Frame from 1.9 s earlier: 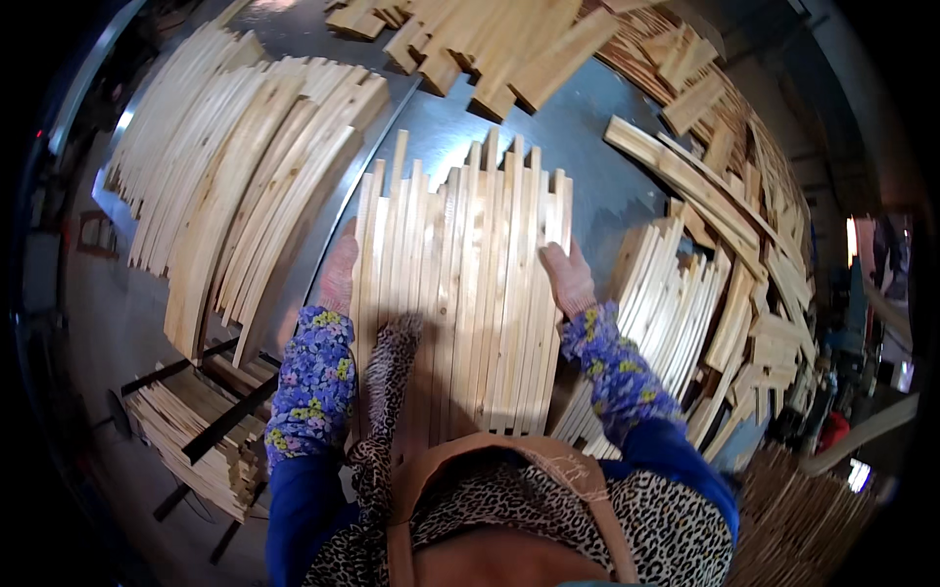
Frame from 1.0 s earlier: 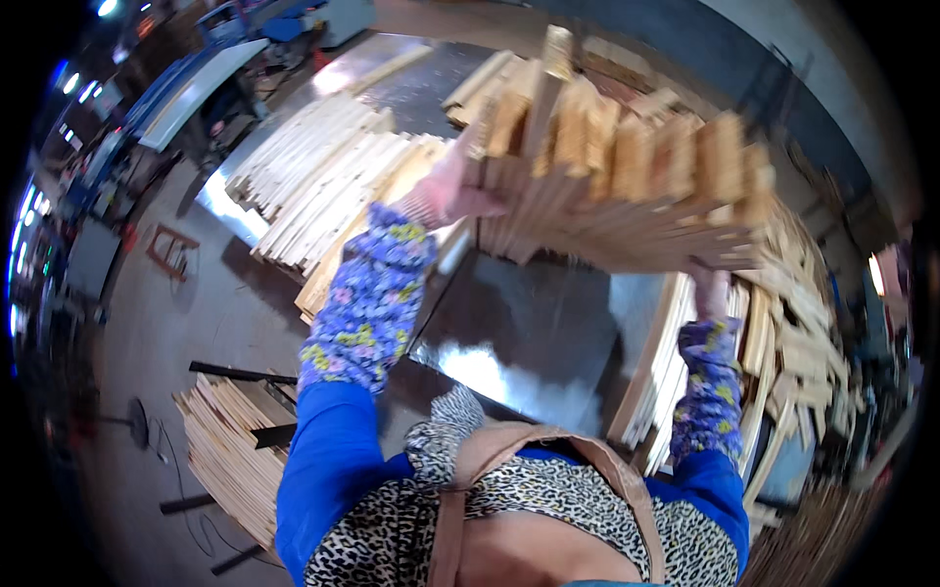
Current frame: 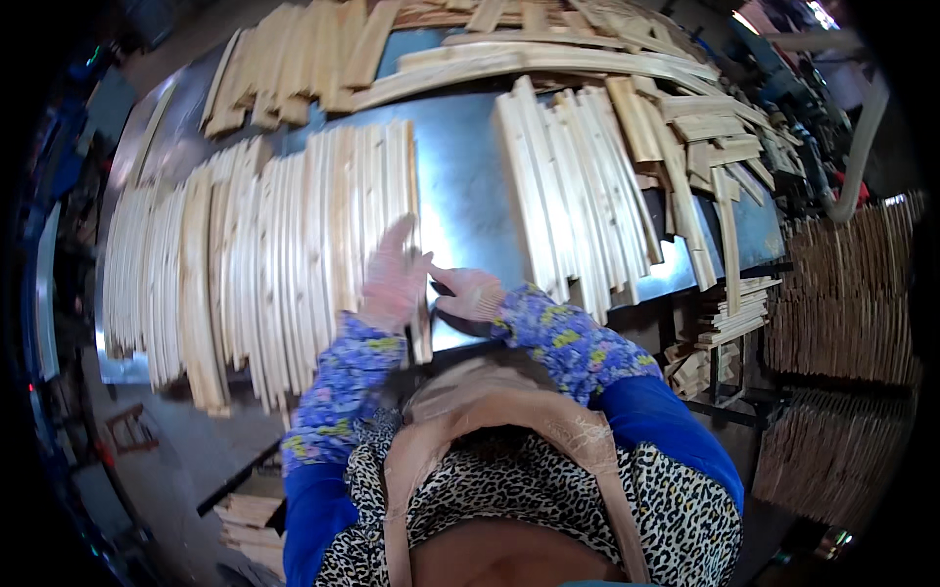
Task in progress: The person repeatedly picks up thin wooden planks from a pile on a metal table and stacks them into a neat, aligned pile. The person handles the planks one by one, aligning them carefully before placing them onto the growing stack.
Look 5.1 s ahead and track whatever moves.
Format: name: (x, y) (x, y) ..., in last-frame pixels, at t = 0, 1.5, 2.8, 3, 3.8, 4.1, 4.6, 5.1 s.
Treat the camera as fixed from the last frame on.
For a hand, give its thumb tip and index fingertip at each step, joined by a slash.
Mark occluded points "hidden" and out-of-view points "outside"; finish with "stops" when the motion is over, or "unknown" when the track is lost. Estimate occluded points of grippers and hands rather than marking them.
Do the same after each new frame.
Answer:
bundle of thin wooden planks: (345, 235) (314, 244) stops
bundle of pale wooden planks: (576, 191) (598, 206) (535, 217) (486, 220) (429, 206) (422, 223) (416, 219) (416, 219)
few thin wooden planks: hidden hidden hidden hidden hidden (521, 53) (490, 44) (513, 45)
left hand: (427, 254)/(406, 218) (541, 237)/(516, 195) (447, 290)/(434, 280) (436, 293)/(415, 262) (347, 346)/(312, 331) (429, 284)/(385, 262) (487, 270)/(458, 236) (485, 273)/(458, 236)
right hand: (440, 302)/(433, 267) (620, 226)/(619, 204) (591, 177)/(572, 167) (561, 175)/(538, 167) (493, 173)/(470, 164) (464, 190)/(457, 178) (480, 71)/(466, 43) (557, 67)/(534, 41)

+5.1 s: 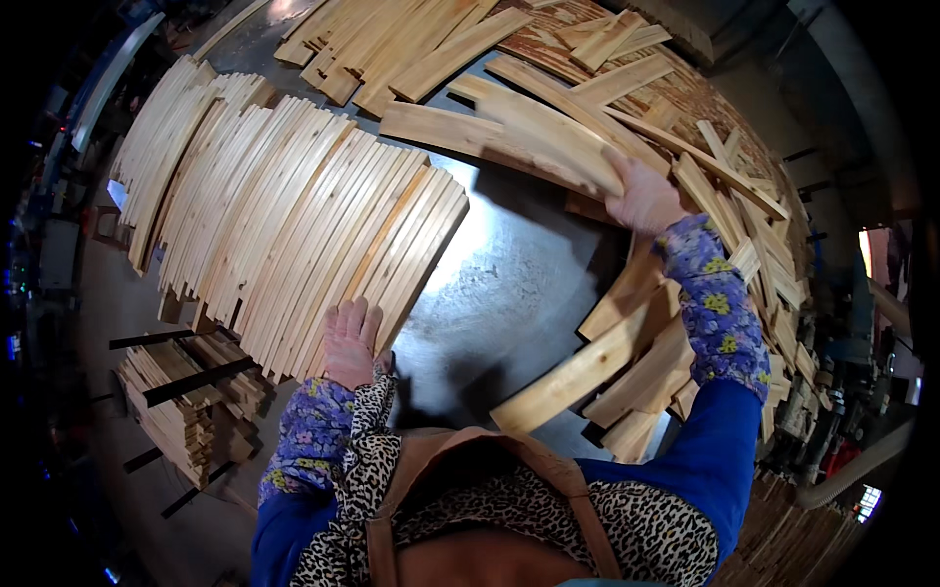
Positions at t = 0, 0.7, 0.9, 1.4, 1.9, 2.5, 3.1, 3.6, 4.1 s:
few thin wooden planks: (566, 142) (485, 293) (487, 308) (437, 267) (440, 267) (440, 267) hidden hidden hidden
flat wooden plank: (477, 142) (477, 142) (477, 142) (477, 142) (481, 137) (465, 243) (465, 243) hidden hidden
pair of wooden planks: hidden (545, 128) (545, 128) (545, 128) (545, 128) (545, 128) (559, 231) (512, 287) (477, 262)
left hand: (385, 354)/(377, 309) (440, 358)/(431, 343) (452, 400)/(450, 381) (426, 370)/(432, 341) (404, 383)/(408, 350) (409, 370)/(406, 351) (477, 353)/(477, 317) (465, 353)/(470, 334) (449, 376)/(456, 333)
right hand: (611, 195)/(606, 148) (494, 260)/(515, 267) (489, 290)/(519, 277) (419, 312)/(430, 304) (545, 178)/(536, 144) (492, 254)/(491, 237) (578, 241)/(552, 241) (539, 291)/(532, 292) (530, 200)/(547, 187)

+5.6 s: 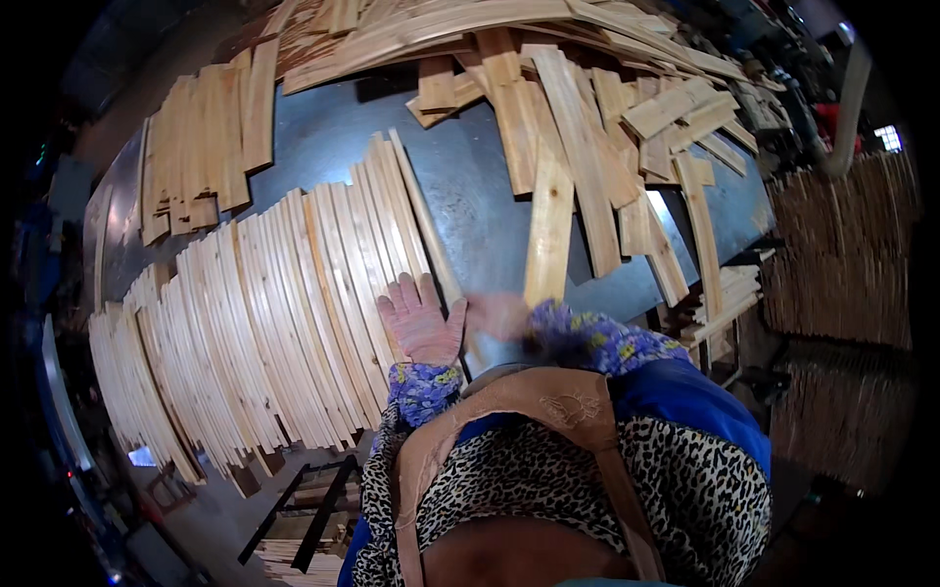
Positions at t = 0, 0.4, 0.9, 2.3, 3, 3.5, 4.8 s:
pale wooden plank: (580, 154) (565, 151) (425, 246) hidden hidden hidden hidden
pair of wooden planks: hidden hidden hidden (472, 146) (457, 227) (444, 210) hidden
yellowish wooden plank: hidden hidden hidden (490, 113) (490, 113) (484, 147) hidden
left hand: (458, 303)/(421, 275) (447, 307)/(417, 277) (449, 305)/(414, 277) (496, 271)/(473, 253) (481, 319)/(466, 297) (487, 321)/(461, 294) (363, 326)/(359, 316)
right hand: (463, 316)/(465, 302) (568, 190)/(590, 168) (474, 273)/(469, 259) (462, 136)/(466, 149) (502, 307)/(498, 284) (486, 186)/(493, 179) (507, 162)/(490, 164)

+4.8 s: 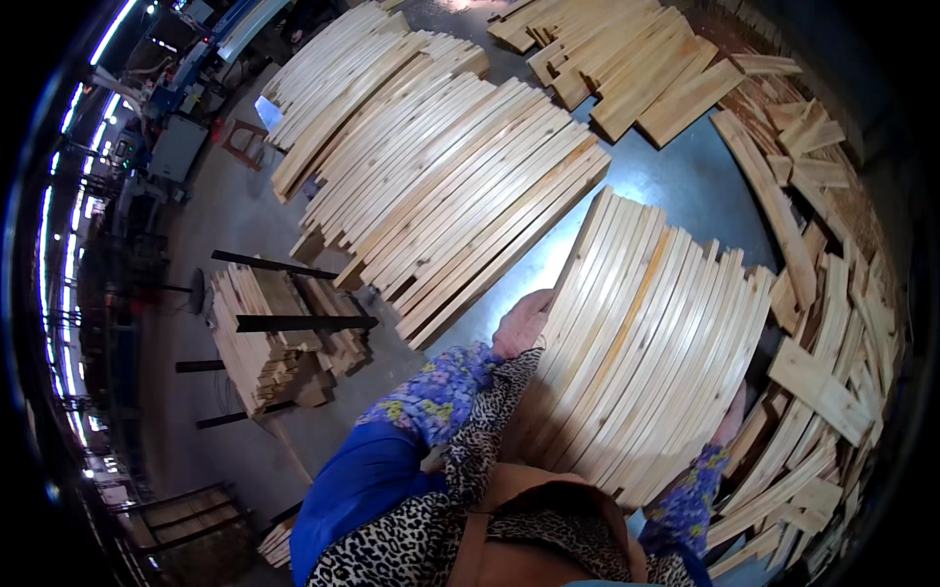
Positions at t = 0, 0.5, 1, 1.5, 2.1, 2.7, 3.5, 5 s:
large bundle of aligned planks: (646, 352) (645, 322) (518, 187) (389, 125) (346, 175) (333, 180) stops
bunch of wide wooden planks: (345, 106) (345, 106) (345, 106) (345, 106) (345, 106) (345, 106) (309, 311) (381, 438)
left hand: (545, 323)/(548, 310) (559, 286)/(572, 268) (371, 114)/(408, 106) (270, 99)/(295, 93) (259, 123)/(241, 133) (418, 311)/(384, 252) (312, 477)/(273, 448) (388, 488)/(385, 486)
right hand: (740, 389)/(731, 371) (741, 415)/(734, 393) (682, 300)/(678, 263) (504, 92)/(488, 90) (385, 206)/(424, 210) (464, 265)/(493, 243) (414, 407)/(413, 353) (383, 466)/(382, 425)

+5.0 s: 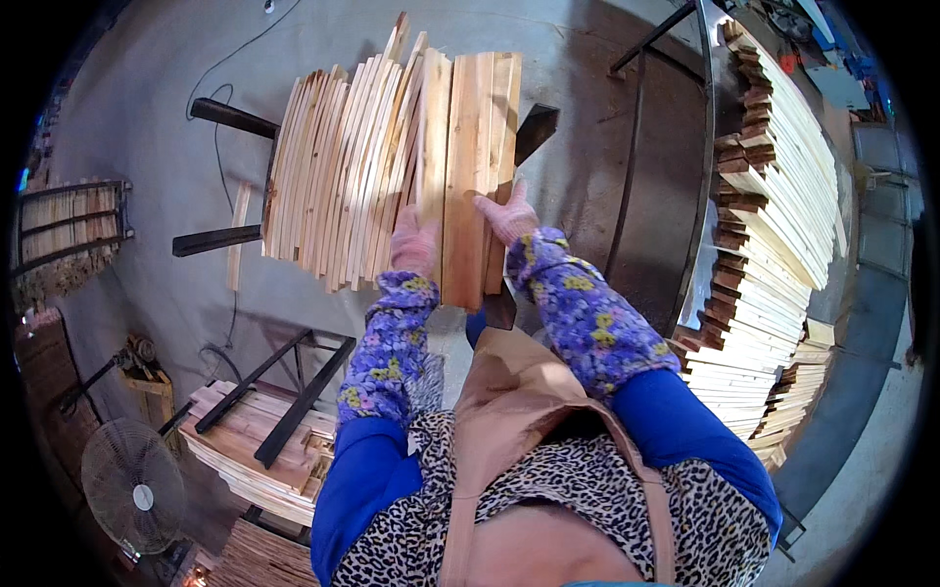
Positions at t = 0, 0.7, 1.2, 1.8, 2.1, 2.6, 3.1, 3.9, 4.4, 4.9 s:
bunch of wide wooden planks: (470, 169) (477, 174) (467, 171) (491, 188) (485, 168) hidden hidden hidden hidden hidden
single wooden plank: (685, 471) (685, 471) (685, 471) (685, 471) (685, 471) (685, 471) (649, 433) (620, 432) hidden hidden
left hand: (433, 219)/(422, 209) (447, 229)/(438, 214) (432, 222)/(432, 212) (467, 243)/(457, 233) (500, 237)/(465, 199) (603, 320)/(614, 271) (652, 321)/(638, 280) (705, 388)/(700, 350) (726, 380)/(711, 351) (699, 399)/(702, 365)
right hand: (478, 206)/(525, 182) (485, 210)/(466, 224) (457, 208)/(501, 185) (484, 260)/(505, 260) (502, 261)/(501, 251) (667, 462)/(672, 458) (655, 493)/(657, 483) (662, 469)/(659, 455) (683, 473)/(684, 447) (662, 487)/(662, 458)

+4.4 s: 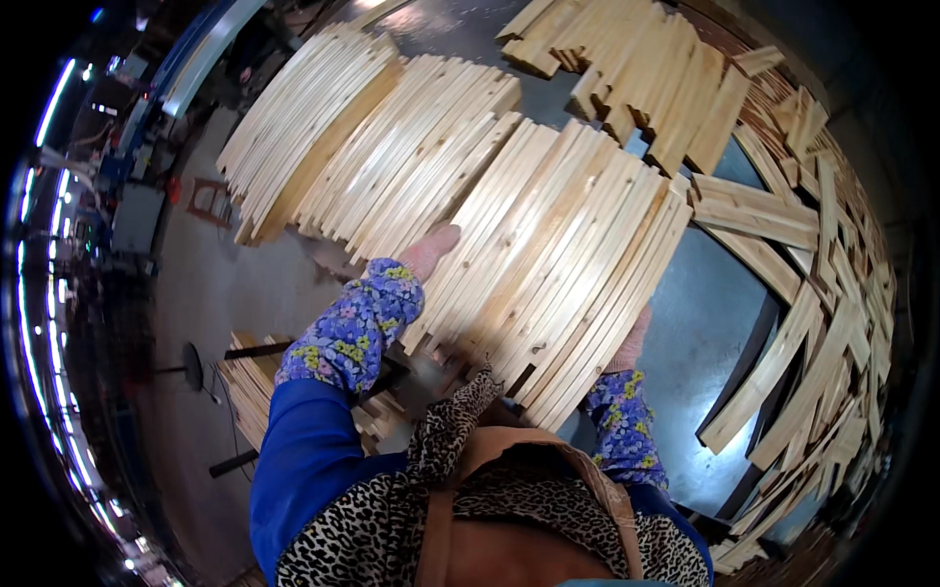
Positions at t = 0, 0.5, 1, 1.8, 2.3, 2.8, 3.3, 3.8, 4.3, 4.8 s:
bundle of knotty wooden planks: (551, 264) (574, 281) (462, 191) (310, 131) (305, 132) (296, 127) (289, 118) (318, 129) stops
pair of wooden planks: (755, 213) (755, 213) (755, 213) (755, 213) (755, 213) (755, 213) (755, 213) (755, 213) (748, 215) (706, 279)
left hand: (459, 235)/(456, 235) (481, 277)/(481, 243) (362, 175)/(381, 126) (274, 93)/(259, 93) (273, 95)/(261, 91) (269, 105)/(266, 95) (281, 168)/(281, 135) (271, 171)/(272, 140) (559, 255)/(560, 212) (664, 317)/(649, 294)
right hand: (650, 301)/(618, 283) (672, 334)/(636, 314) (617, 265)/(581, 233) (315, 152)/(374, 157) (312, 180)/(362, 151) (317, 181)/(354, 154) (320, 180)/(360, 149) (427, 185)/(455, 162) (762, 214)/(757, 234) (688, 309)/(685, 297)

